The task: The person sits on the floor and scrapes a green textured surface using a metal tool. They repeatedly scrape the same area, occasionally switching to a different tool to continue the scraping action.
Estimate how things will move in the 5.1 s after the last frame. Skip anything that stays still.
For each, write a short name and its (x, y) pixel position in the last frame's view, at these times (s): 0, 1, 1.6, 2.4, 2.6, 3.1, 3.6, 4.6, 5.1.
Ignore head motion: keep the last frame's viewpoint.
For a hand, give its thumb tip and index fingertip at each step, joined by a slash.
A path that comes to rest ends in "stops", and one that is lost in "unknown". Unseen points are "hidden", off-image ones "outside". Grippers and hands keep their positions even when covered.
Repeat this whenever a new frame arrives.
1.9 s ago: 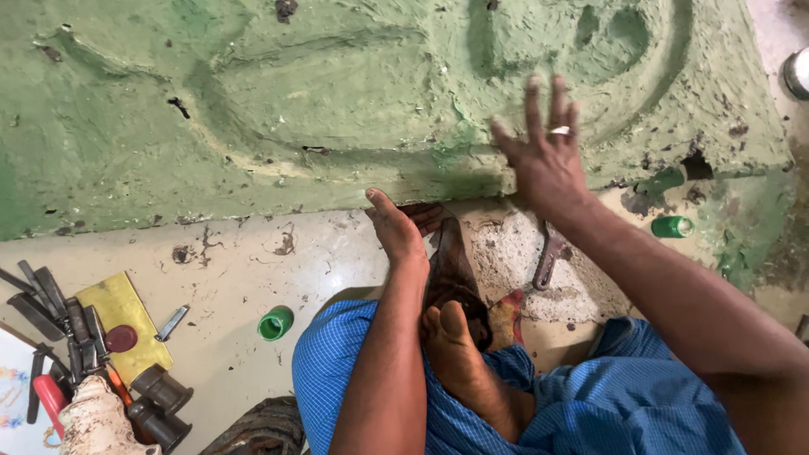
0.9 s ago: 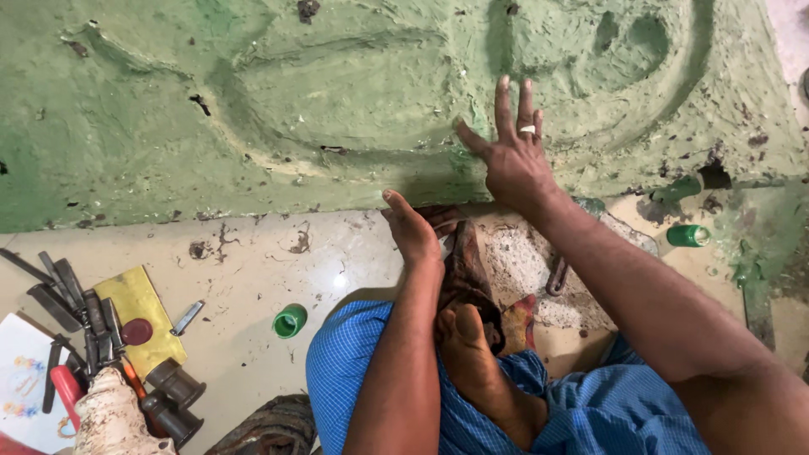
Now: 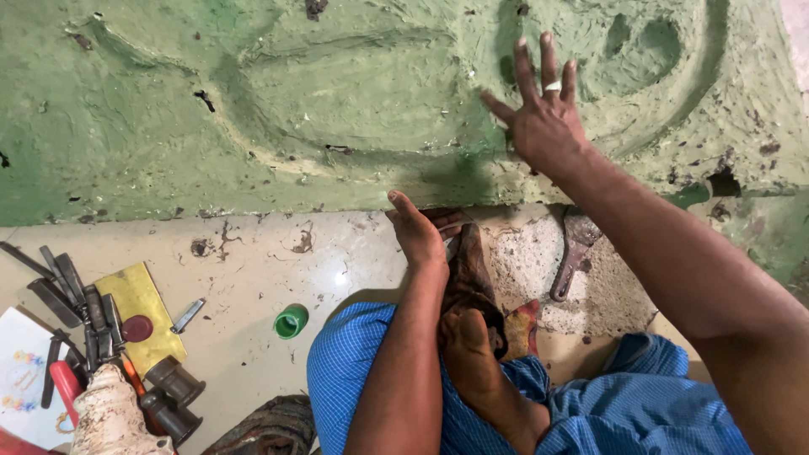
right hand: (527, 122)/(484, 93) (494, 102)/(496, 123) (471, 119)/(482, 126) (496, 133)/(458, 107) (508, 140)/(469, 102) (510, 151)/(472, 105) (526, 182)/(485, 125) (551, 171)/(498, 130) (555, 177)/(507, 134)

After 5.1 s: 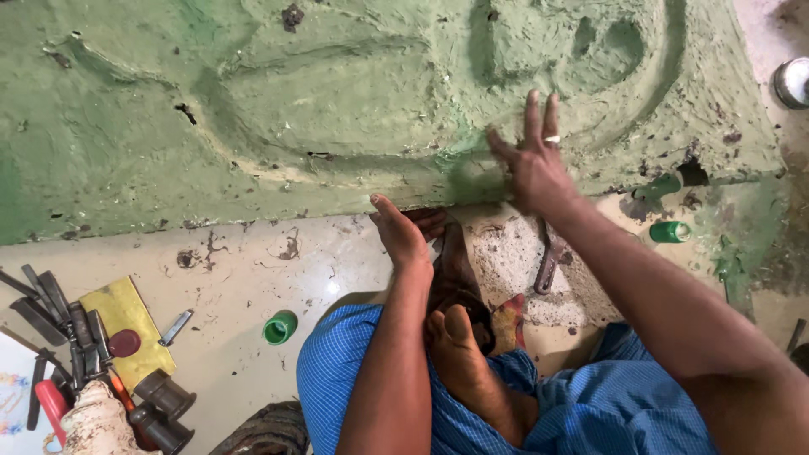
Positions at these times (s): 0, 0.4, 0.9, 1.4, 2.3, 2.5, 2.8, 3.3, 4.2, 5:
left hand: (372, 196)/(377, 207) (372, 198)/(379, 208) (375, 201)/(381, 211) (374, 201)/(376, 214) (373, 198)/(376, 211) (373, 200)/(379, 210) (376, 198)/(379, 211) (374, 198)/(380, 207) (363, 200)/(392, 199) (369, 200)/(396, 191)
right hand: (533, 175)/(486, 135) (515, 150)/(484, 128) (530, 140)/(499, 103) (541, 164)/(503, 139) (441, 189)/(441, 149) (437, 192)/(432, 157) (518, 183)/(478, 147) (527, 164)/(470, 166) (761, 303)/(779, 285) (724, 275)/(738, 259)

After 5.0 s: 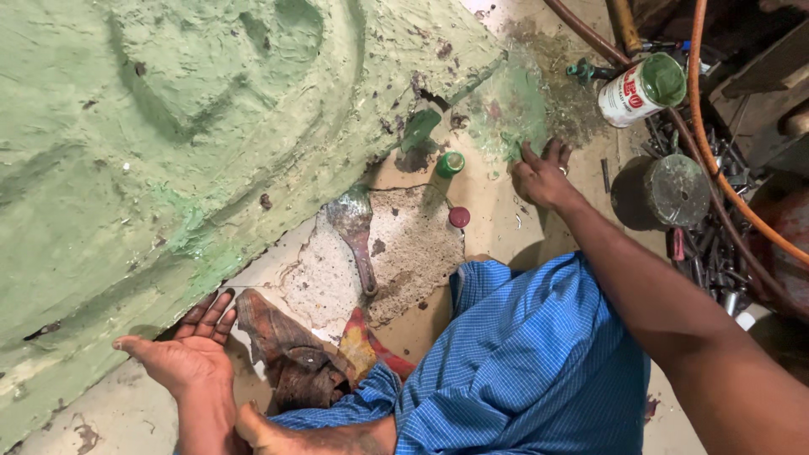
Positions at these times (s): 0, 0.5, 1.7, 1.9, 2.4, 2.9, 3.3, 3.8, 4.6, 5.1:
left hand: (111, 347)/(164, 299) (113, 346)/(161, 298) (99, 341)/(147, 317) (101, 339)/(152, 316) (100, 338)/(158, 306) (94, 340)/(151, 314) (90, 342)/(151, 309) (92, 340)/(151, 314) (90, 340)/(149, 312) (92, 340)/(155, 306)
right hand: (517, 167)/(523, 144) (522, 160)/(519, 138) (238, 188)/(189, 218) (248, 199)/(192, 225) (262, 171)/(216, 205) (243, 191)/(204, 232) (231, 182)/(206, 237) (268, 191)/(208, 219) (264, 197)/(206, 226) (231, 174)/(186, 209)

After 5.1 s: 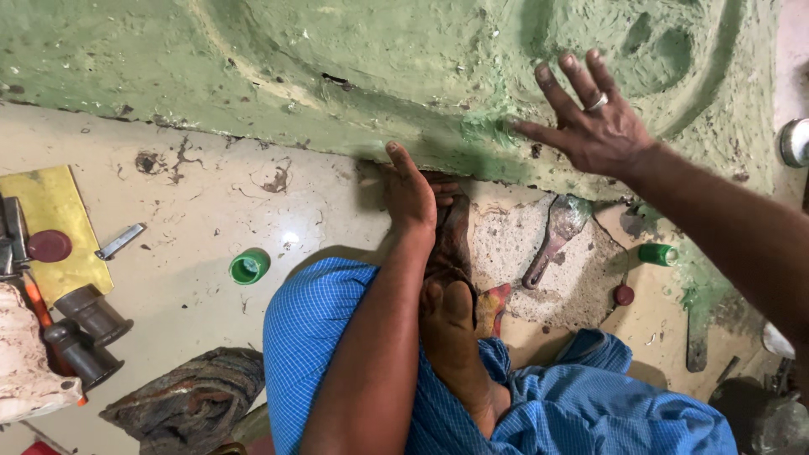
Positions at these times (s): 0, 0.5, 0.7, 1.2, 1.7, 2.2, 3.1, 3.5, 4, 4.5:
right hand: (562, 131)/(511, 121) (585, 146)/(528, 127) (577, 152)/(521, 130) (557, 151)/(505, 138) (567, 142)/(515, 129) (585, 94)/(541, 77) (584, 133)/(570, 97) (563, 124)/(558, 72) (533, 129)/(531, 106) (592, 147)/(584, 92)

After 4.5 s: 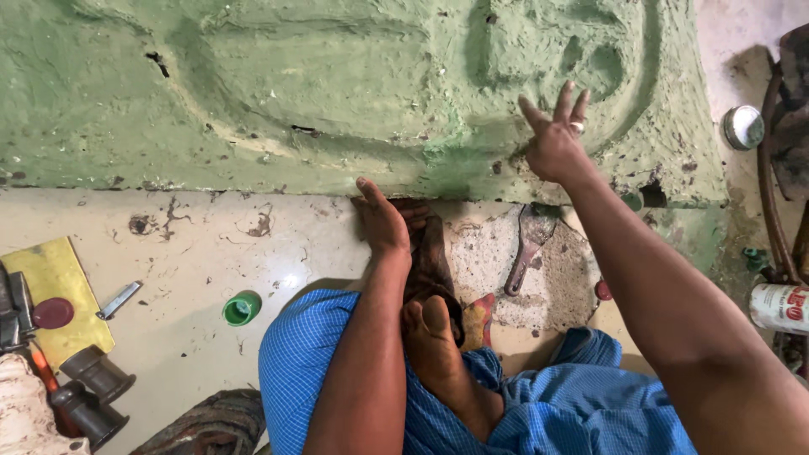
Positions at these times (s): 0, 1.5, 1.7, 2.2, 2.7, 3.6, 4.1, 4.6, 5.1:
left hand: (361, 179)/(360, 191) (363, 175)/(359, 183) (362, 186)/(388, 197) (485, 205)/(491, 208) (477, 203)/(474, 192) (508, 209)/(482, 173) (510, 210)/(486, 171) (503, 207)/(486, 177) (506, 198)/(486, 175)
right hand: (538, 147)/(522, 100) (542, 168)/(509, 152) (569, 203)/(554, 170) (581, 276)/(592, 239) (532, 170)/(518, 157) (538, 175)/(496, 159) (524, 186)/(490, 161) (505, 194)/(492, 159) (511, 193)/(492, 160)

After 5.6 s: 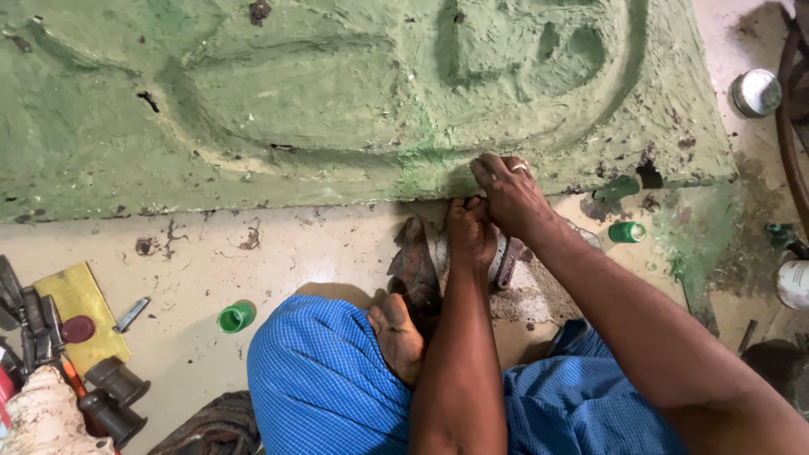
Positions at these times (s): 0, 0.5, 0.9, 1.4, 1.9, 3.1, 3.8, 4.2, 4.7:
thin metal scissor-like tool: hidden hidden hidden hidden hidden hidden (492, 161) (476, 170) (475, 187)
left hand: (491, 204)/(474, 188) (476, 197)/(470, 192) (473, 193)/(466, 199) (442, 200)/(454, 191) (427, 197)/(430, 196) (442, 197)/(448, 199) (448, 189)/(444, 187) (453, 189)/(450, 186) (455, 187)/(455, 184)
right hand: (490, 201)/(478, 163) (531, 188)/(515, 160) (564, 325)/(553, 286) (602, 345)/(610, 309) outside (667, 352)/(687, 341) (517, 168)/(511, 153) (500, 175)/(494, 164) (522, 209)/(495, 181)

